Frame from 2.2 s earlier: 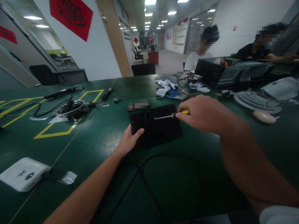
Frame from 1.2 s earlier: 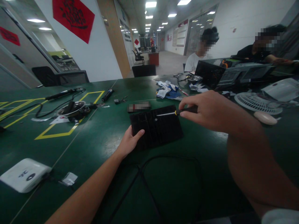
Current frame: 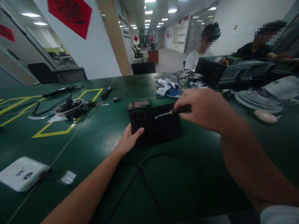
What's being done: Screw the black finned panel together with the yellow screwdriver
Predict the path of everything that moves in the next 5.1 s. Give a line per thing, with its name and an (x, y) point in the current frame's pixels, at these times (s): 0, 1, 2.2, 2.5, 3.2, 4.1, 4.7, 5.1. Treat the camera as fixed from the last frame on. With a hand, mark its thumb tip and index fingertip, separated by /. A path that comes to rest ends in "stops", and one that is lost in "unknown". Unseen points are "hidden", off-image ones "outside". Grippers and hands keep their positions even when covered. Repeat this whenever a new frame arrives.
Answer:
right hand: (181, 111)/(176, 110) (180, 114)/(180, 114) (184, 112)/(179, 109) (183, 112)/(178, 110) (177, 116)/(181, 117) (181, 112)/(179, 109) (181, 111)/(178, 108) (180, 111)/(177, 109)

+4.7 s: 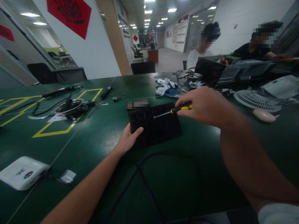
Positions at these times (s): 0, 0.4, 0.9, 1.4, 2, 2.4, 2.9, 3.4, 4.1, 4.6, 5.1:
right hand: (179, 111)/(176, 108) (179, 111)/(175, 108) (179, 111)/(181, 111) (184, 112)/(184, 109) (183, 109)/(180, 107) (183, 109)/(178, 106) (181, 110)/(177, 107) (178, 112)/(179, 111) (182, 111)/(181, 109) (181, 110)/(178, 108) (179, 111)/(178, 109)

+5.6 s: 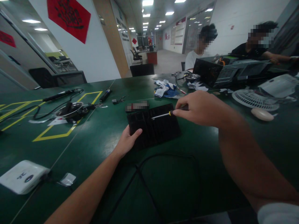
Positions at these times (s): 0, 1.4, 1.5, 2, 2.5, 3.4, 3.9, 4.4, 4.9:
right hand: (175, 111)/(178, 112) (176, 112)/(173, 109) (177, 112)/(173, 111) (177, 113)/(181, 115) (178, 112)/(175, 109) (177, 113)/(175, 111) (181, 115)/(180, 111) (181, 110)/(175, 107) (178, 110)/(173, 108)

